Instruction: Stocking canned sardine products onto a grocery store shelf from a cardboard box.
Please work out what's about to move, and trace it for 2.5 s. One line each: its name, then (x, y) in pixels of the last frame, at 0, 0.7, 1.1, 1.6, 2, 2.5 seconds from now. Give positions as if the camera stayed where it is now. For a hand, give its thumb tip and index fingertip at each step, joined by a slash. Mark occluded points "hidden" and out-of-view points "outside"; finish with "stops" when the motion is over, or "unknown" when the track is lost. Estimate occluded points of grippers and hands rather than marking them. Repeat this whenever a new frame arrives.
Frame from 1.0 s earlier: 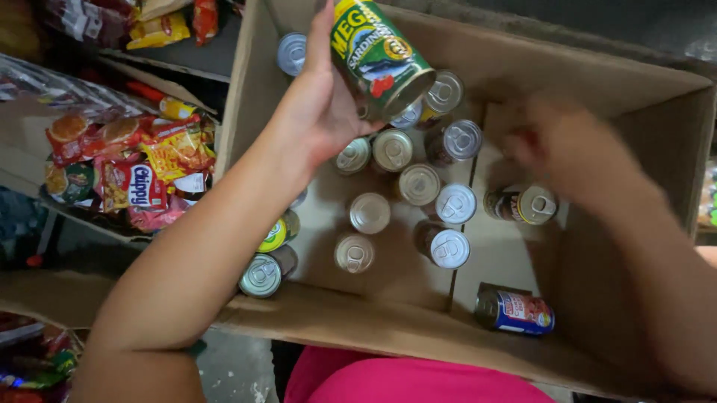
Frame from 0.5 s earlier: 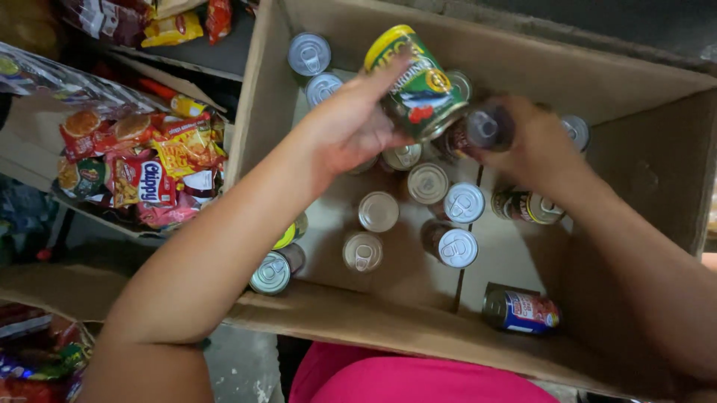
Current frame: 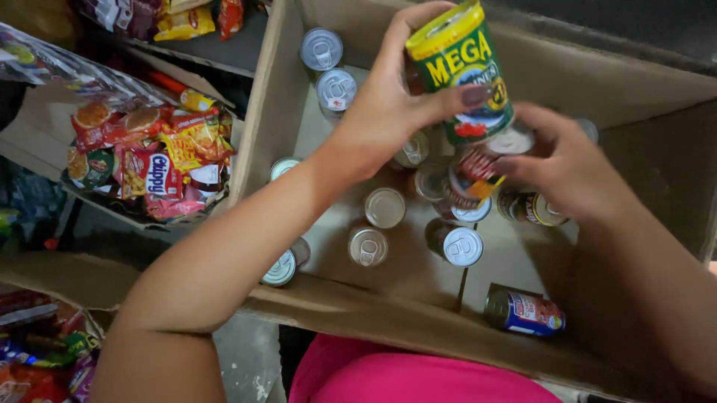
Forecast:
green and yellow Mega sardines can: (462, 76) (493, 102) (556, 60) (545, 64) (537, 71) (542, 87)
red and black Young's Town sardines can: (484, 168) (469, 193) (500, 162) (497, 165) (490, 172) (481, 190)
yellow-label can with gold pull-tab lid: (367, 246) (367, 246) (374, 242) (344, 223) (345, 196) hidden
left hand: (472, 96)/(448, 23) (494, 143)/(480, 28) (389, 282)/(349, 258) (341, 230)/(312, 207) (353, 217)/(322, 190) (560, 107)/(545, 28)
right hand: (499, 165)/(490, 125) (479, 181)/(473, 137) (519, 140)/(518, 110) (513, 143)/(511, 111) (505, 150)/(502, 119) (508, 173)/(488, 140)

